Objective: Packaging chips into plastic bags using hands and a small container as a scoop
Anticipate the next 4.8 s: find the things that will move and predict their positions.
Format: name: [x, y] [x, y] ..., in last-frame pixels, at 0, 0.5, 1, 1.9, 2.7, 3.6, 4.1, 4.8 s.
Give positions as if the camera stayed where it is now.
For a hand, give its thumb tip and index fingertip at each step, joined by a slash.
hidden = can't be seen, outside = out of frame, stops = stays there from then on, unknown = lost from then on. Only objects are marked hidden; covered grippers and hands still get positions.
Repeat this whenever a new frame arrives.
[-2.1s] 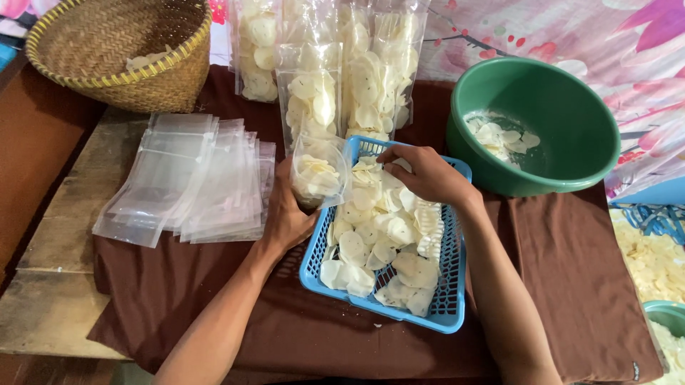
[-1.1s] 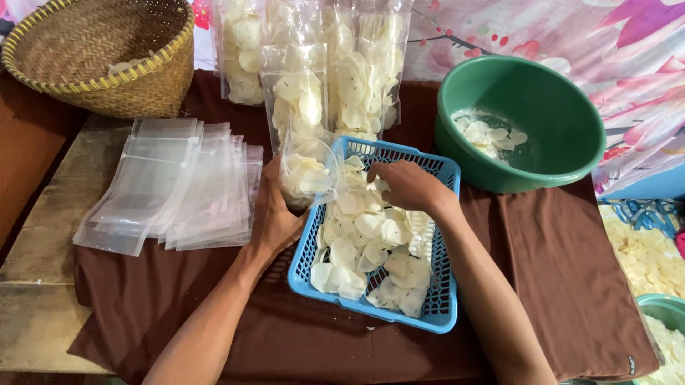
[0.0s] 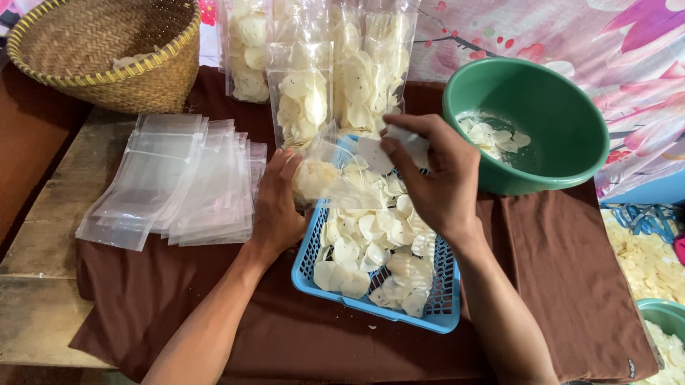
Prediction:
clear plastic bag partly filled with chips: [330, 176] [331, 177] [332, 174] [330, 176] [334, 178] [314, 166] [317, 167] [334, 175]
right hand: [383, 145]/[387, 120] [364, 149]/[361, 144] [372, 151]/[361, 142] [390, 201]/[393, 201] [375, 166]/[370, 157] [374, 165]/[371, 155] [368, 191]/[366, 186] [366, 159]/[379, 160]

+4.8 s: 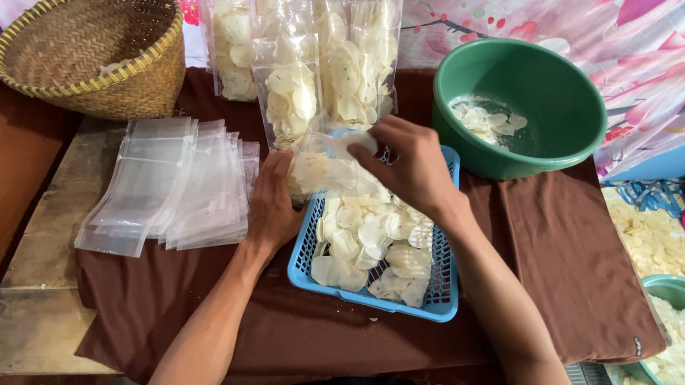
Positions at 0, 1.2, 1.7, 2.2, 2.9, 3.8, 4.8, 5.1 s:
left hand: [314, 192]/[293, 151] [317, 190]/[302, 152] [312, 187]/[303, 154] [298, 182]/[308, 151] [313, 191]/[302, 152] [314, 196]/[297, 152] stops
right hand: [355, 150]/[369, 151] [354, 139]/[349, 152] [356, 147]/[361, 164] [357, 154]/[357, 165] [359, 161]/[354, 169] [338, 190]/[332, 140] [334, 185]/[336, 142] [339, 178]/[345, 160]

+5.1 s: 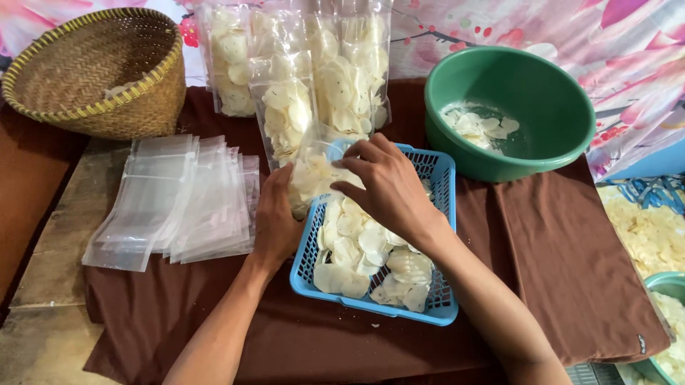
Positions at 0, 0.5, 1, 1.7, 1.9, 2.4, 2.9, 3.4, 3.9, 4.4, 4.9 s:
clear plastic bag partly filled with chips: [317, 171] [318, 174] [311, 167] [321, 173] [317, 174] [305, 163] [306, 161] [313, 166] [331, 181] stops
small bunch of white chips: hidden hidden hidden hidden hidden hidden [381, 184] [378, 152] [379, 165] hidden hidden
left hand: [313, 204]/[292, 163] [317, 203]/[294, 166] [305, 195]/[286, 154] [314, 197]/[298, 166] [315, 199]/[295, 167] [313, 196]/[287, 174] [308, 201]/[288, 179] [309, 198]/[285, 170] [300, 196]/[290, 167] stops
right hand: [334, 186]/[339, 168] [333, 193]/[330, 188] [337, 175]/[336, 183] [336, 175]/[348, 177] [326, 183]/[329, 163] [381, 192]/[385, 171] [380, 194]/[372, 186] [369, 159]/[363, 150] [368, 166]/[369, 165] [362, 172]/[361, 181] [363, 163]/[360, 170]

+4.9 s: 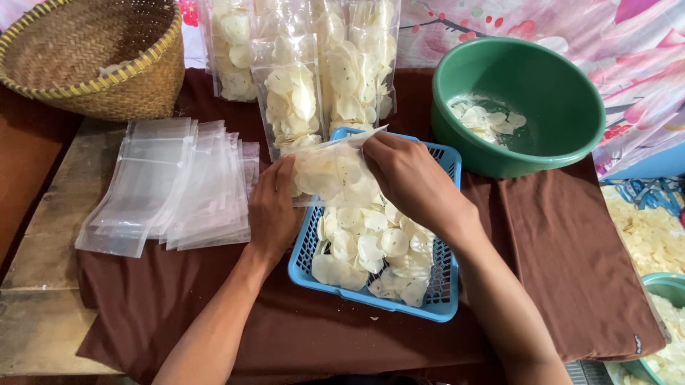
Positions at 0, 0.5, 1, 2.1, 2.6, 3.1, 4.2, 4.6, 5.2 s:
clear plastic bag partly filled with chips: [334, 173] [337, 173] [333, 175] [305, 155] [306, 153] [304, 156] [307, 155] [310, 155] [322, 165]
small bunch of white chips: hidden hidden hidden hidden hidden hidden hidden [385, 168] [376, 128]
left hand: [299, 187]/[295, 155] [301, 191]/[296, 158] [297, 191]/[297, 158] [316, 194]/[290, 164] [313, 188]/[292, 162] [317, 190]/[287, 160] [308, 192]/[284, 158] [310, 191]/[286, 157] [306, 196]/[289, 154]
right hand: [369, 155]/[365, 162] [369, 145]/[365, 153] [355, 172]/[369, 183] [393, 243]/[371, 169] [366, 195]/[352, 176] [370, 172]/[368, 155] [378, 185]/[374, 184] [384, 172]/[380, 160] [390, 132]/[388, 118]

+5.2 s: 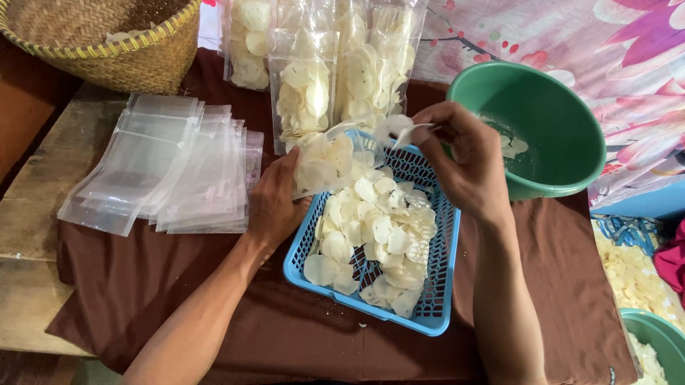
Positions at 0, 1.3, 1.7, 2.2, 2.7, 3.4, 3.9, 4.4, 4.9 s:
clear plastic bag partly filled with chips: [330, 163] [338, 174] [331, 171] [321, 151] [321, 155] [339, 175] [341, 174] [343, 179] [337, 178]
left hand: [309, 192]/[298, 147] [305, 191]/[306, 150] [302, 191]/[300, 149] [293, 179]/[296, 151] [314, 185]/[299, 153] [309, 188]/[306, 148] [305, 189]/[304, 148] [303, 185]/[310, 151] [303, 183]/[311, 150]
right hand: [412, 137]/[411, 124] [364, 168]/[367, 169] [360, 157]/[351, 152] [378, 211]/[361, 189] [374, 169]/[372, 154] [366, 172]/[364, 172] [384, 162]/[375, 159] [379, 159]/[380, 174] [364, 166]/[354, 171]

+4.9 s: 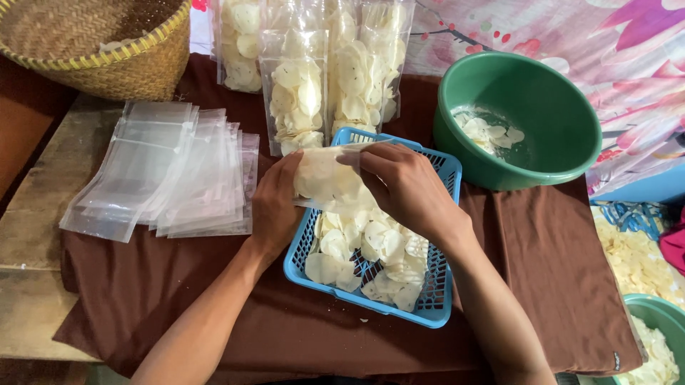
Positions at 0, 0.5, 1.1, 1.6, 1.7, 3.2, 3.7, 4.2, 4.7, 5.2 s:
clear plastic bag partly filled with chips: [334, 176] [320, 151] [318, 150] [318, 152] [317, 152] [331, 168] [338, 173] stops
left hand: [300, 182]/[307, 149] [313, 189]/[294, 150] [316, 183]/[295, 151] [313, 183]/[293, 152] [314, 182]/[294, 150] [311, 186]/[299, 151] [300, 191]/[302, 151] [304, 190]/[306, 152] [308, 189]/[305, 150] [303, 181]/[310, 150]
right hand: [359, 163]/[349, 168] [368, 147]/[357, 138] [363, 185]/[357, 174] [367, 202]/[348, 183] [370, 218]/[350, 201] [404, 138]/[403, 118] [379, 148]/[376, 156] [374, 156]/[373, 163] [379, 155]/[370, 148] [378, 161]/[389, 171]

